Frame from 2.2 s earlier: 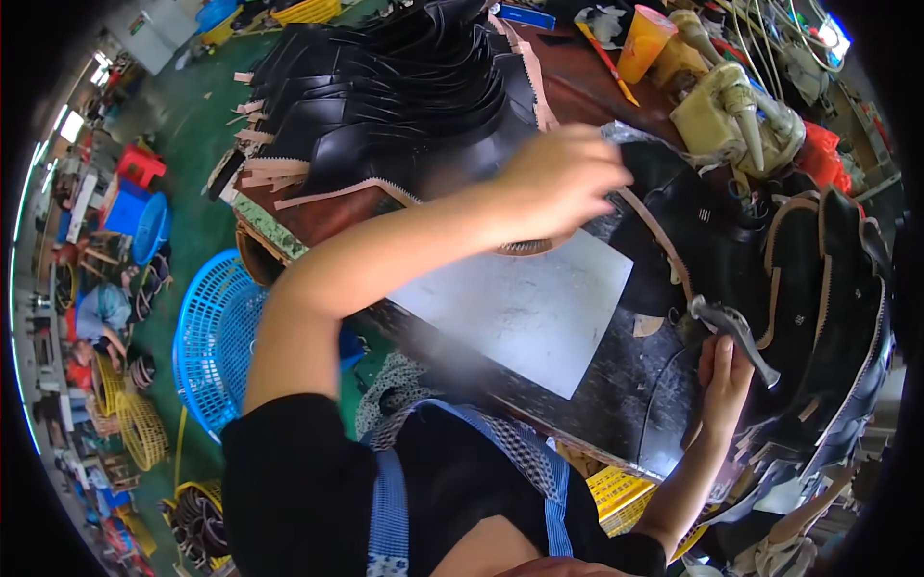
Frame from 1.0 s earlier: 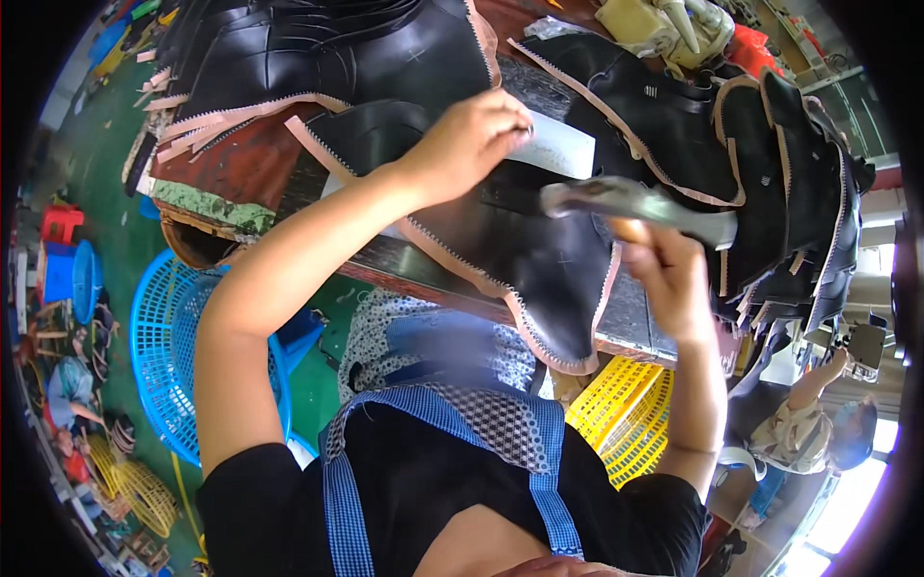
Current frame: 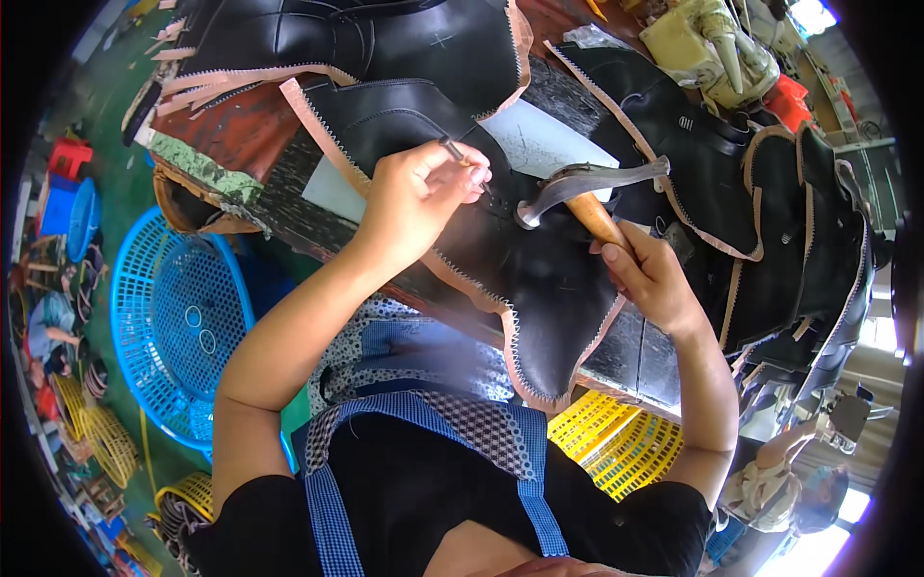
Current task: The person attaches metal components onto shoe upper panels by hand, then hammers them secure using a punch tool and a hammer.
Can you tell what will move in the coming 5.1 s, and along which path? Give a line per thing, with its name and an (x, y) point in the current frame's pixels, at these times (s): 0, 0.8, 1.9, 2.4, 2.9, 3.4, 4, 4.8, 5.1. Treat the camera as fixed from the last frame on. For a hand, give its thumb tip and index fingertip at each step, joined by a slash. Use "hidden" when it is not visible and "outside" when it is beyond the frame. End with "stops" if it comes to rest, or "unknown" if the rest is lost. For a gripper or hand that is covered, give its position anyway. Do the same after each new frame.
hammer with wooden handle: (589, 206) (602, 166) (595, 222) (599, 216) (610, 218) (759, 204) (623, 191) (712, 231) (582, 226)
metal punch tool: (462, 159) (514, 171) (486, 156) (498, 165) (506, 170) (514, 174) outside (441, 94) (464, 135)
black leather shoe upper: (491, 238) (491, 238) (491, 238) (491, 238) (491, 238) (491, 238) (514, 195) (697, 190) (697, 190)
black leather shoe upper: (390, 43) (390, 43) (390, 43) (390, 43) (390, 43) (390, 43) (411, 41) (498, 247) (498, 255)
left hand: (477, 169)/(484, 161) (500, 184)/(503, 172) (497, 169)/(501, 170) (503, 174)/(505, 172) (501, 183)/(504, 180) (509, 194)/(508, 184) (392, 18)/(379, 8) (548, 188)/(533, 180) (481, 145)/(486, 146)
right hand: (603, 247)/(598, 253) (643, 210)/(628, 223) (610, 260)/(624, 268) (612, 251)/(623, 266) (617, 253)/(624, 265) (735, 256)/(687, 266) (656, 205)/(665, 192) (693, 265)/(692, 239) (590, 261)/(609, 261)

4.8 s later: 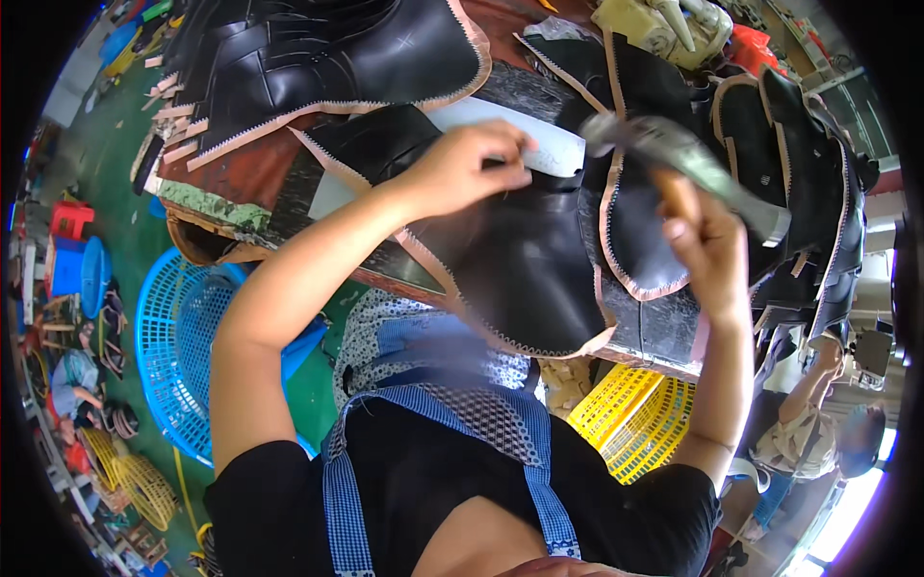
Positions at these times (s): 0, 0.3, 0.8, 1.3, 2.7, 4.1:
hammer with wooden handle: (676, 185) (562, 206) (566, 197) (718, 115) (569, 201) (618, 150)
metal punch tool: (417, 109) (441, 141) (446, 157) (476, 156) (457, 155) (478, 162)
left hand: (523, 175)/(509, 170) (456, 147)/(463, 148) (458, 161)/(462, 161) (470, 175)/(466, 172) (469, 159)/(475, 156) (482, 179)/(483, 174)
right hand: (661, 217)/(661, 197) (574, 235)/(592, 233) (573, 231)/(595, 233) (725, 162)/(653, 191) (582, 225)/(596, 241) (621, 189)/(628, 214)

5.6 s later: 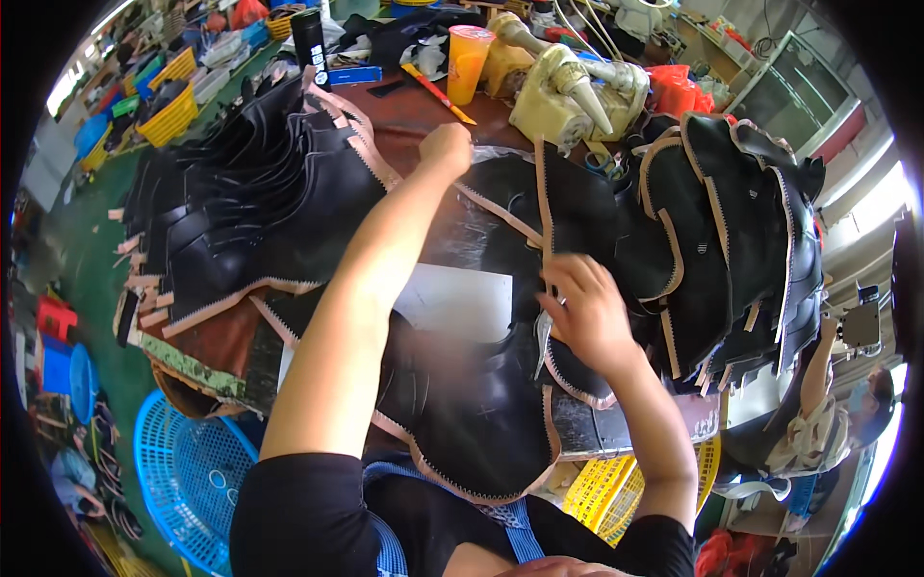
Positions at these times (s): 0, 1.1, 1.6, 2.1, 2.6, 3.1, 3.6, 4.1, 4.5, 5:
metal punch tool: hidden hidden hidden hidden (389, 225) (401, 302) (409, 355) (371, 368) (397, 382) (397, 386)
clear plastic bag of metal parts: (484, 156) (461, 178) (448, 182) (445, 175) stops
small metal ornament: hidden hidden hidden hidden (433, 212) (450, 324) (462, 367) (448, 377) (447, 393) (431, 391)
left hand: (467, 150)/(464, 144) (435, 220)/(443, 220) (419, 219)/(423, 224) (426, 196)/(435, 171) (431, 230)/(429, 229) (430, 304)/(444, 326) (444, 343)/(453, 365) (428, 381)/(437, 368) (456, 404)/(439, 366) (417, 400)/(415, 399)
right hand: (548, 302)/(550, 277) (511, 168)/(514, 161) (446, 181)/(445, 179) (478, 142)/(484, 144) (468, 207)/(447, 214) (456, 324)/(459, 306) (476, 388)/(475, 363) (463, 372)/(460, 370) (465, 388)/(461, 386) (433, 381)/(431, 383)

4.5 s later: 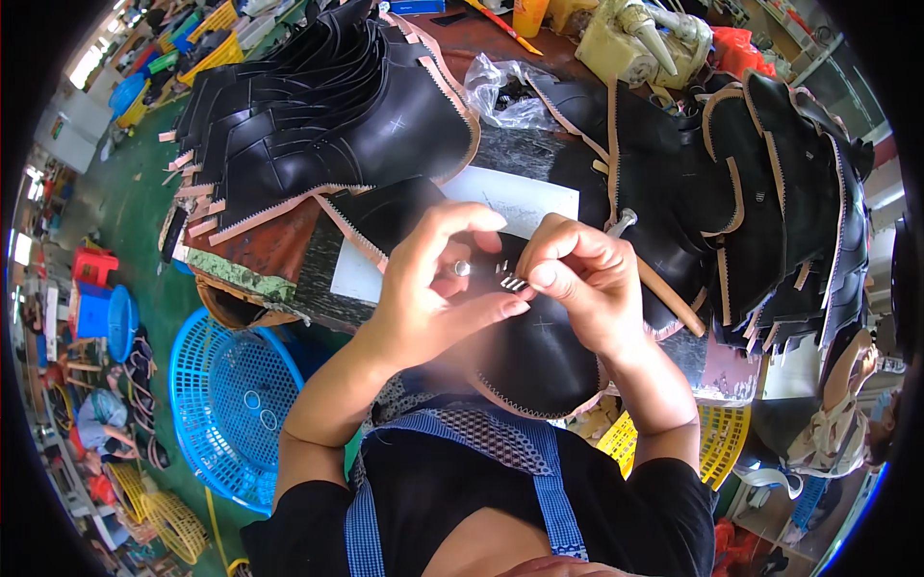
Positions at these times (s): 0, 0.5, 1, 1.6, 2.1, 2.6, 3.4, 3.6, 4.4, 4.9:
metal punch tool: (459, 268) (457, 277) (455, 285) (439, 301) (459, 268) (458, 309) hidden hidden (490, 259) (436, 286)
black leather shoe upper: (498, 329) (498, 329) (498, 329) (498, 329) (498, 329) (498, 329) (488, 313) (492, 329) (505, 307) (495, 268)
small metal ornament: (511, 280) (490, 287) (484, 273) (502, 310) (504, 309) (499, 360) (511, 304) (505, 320) (523, 307) (508, 308)
left hand: (518, 297)/(504, 252) (475, 297)/(474, 293) (482, 288)/(469, 269) (492, 323)/(483, 307) (483, 320)/(486, 306) (485, 367)/(479, 355) (468, 304)/(467, 267) (488, 315)/(489, 294) (511, 326)/(480, 304) (495, 333)/(477, 305)
right hand: (531, 274)/(526, 275) (493, 276)/(490, 281) (494, 278)/(488, 258) (513, 316)/(513, 303) (510, 321)/(516, 303) (509, 372)/(507, 357) (520, 316)/(528, 307) (516, 331)/(522, 321) (517, 323)/(535, 308) (505, 327)/(524, 315)

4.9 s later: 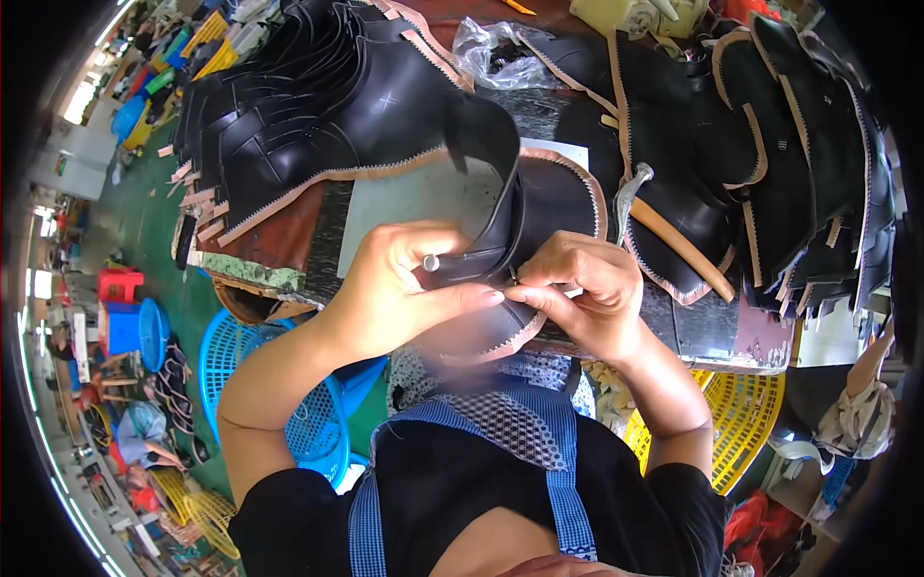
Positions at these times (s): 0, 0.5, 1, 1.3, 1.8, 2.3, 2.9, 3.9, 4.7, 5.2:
metal punch tool: (430, 263) (413, 282) (403, 321) (403, 314) (389, 307) (390, 320) (396, 322) (402, 321) (405, 296) (410, 274)
black leather shoe upper: (505, 238) (500, 233) (483, 193) (476, 205) (465, 212) (456, 222) (462, 224) (459, 230) (471, 305) (478, 358)
small metal ornament: (511, 280) (504, 283) (496, 274) (496, 264) (483, 265) (477, 278) (463, 288) (465, 283) (455, 317) (452, 336)
left hand: (498, 309)/(476, 279) (483, 302)/(449, 294) (467, 296)/(452, 274) (479, 284)/(461, 275) (472, 285)/(458, 268) (463, 301)/(444, 274) (445, 299)/(438, 282) (460, 293)/(452, 273) (443, 322)/(399, 295) (440, 351)/(438, 328)
right hand: (510, 301)/(529, 286) (512, 299)/(531, 280) (500, 293)/(518, 265) (495, 282)/(511, 256) (483, 281)/(496, 261) (482, 291)/(493, 275) (465, 299)/(479, 284) (471, 289)/(481, 274) (480, 307)/(470, 243) (490, 345)/(500, 320)

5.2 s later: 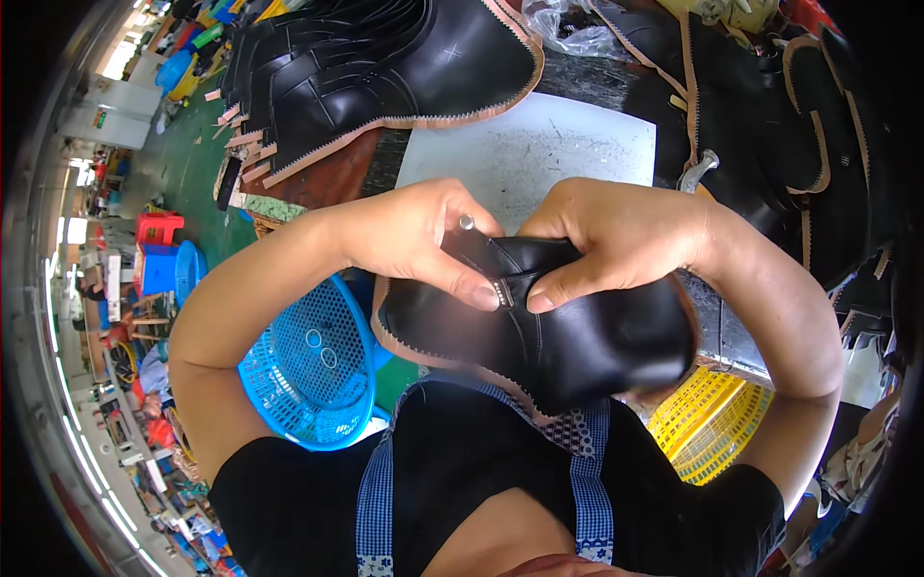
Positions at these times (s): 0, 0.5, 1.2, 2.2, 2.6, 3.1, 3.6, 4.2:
metal punch tool: (466, 222) (472, 222) (465, 279) (478, 319) (476, 344) (469, 335) (474, 319) (491, 276)
black leather shoe upper: (527, 320) (545, 344) (541, 370) (553, 383) (556, 398) (557, 402) (558, 404) (538, 405)
small metal ornament: (502, 293) (497, 279) (509, 321) (529, 315) (530, 329) (528, 332) (530, 338) (509, 339)
left hand: (489, 307)/(489, 283) (494, 275)/(502, 283) (502, 313)/(501, 318) (521, 341)/(532, 293) (527, 350)/(537, 313) (525, 348)/(532, 317) (520, 356)/(527, 334) (502, 344)/(511, 327)
right hand: (543, 308)/(555, 283) (532, 305)/(544, 289) (526, 337)/(516, 298) (557, 333)/(561, 311) (558, 342)/(556, 317) (555, 350)/(547, 334) (550, 342)/(557, 344) (530, 340)/(536, 339)

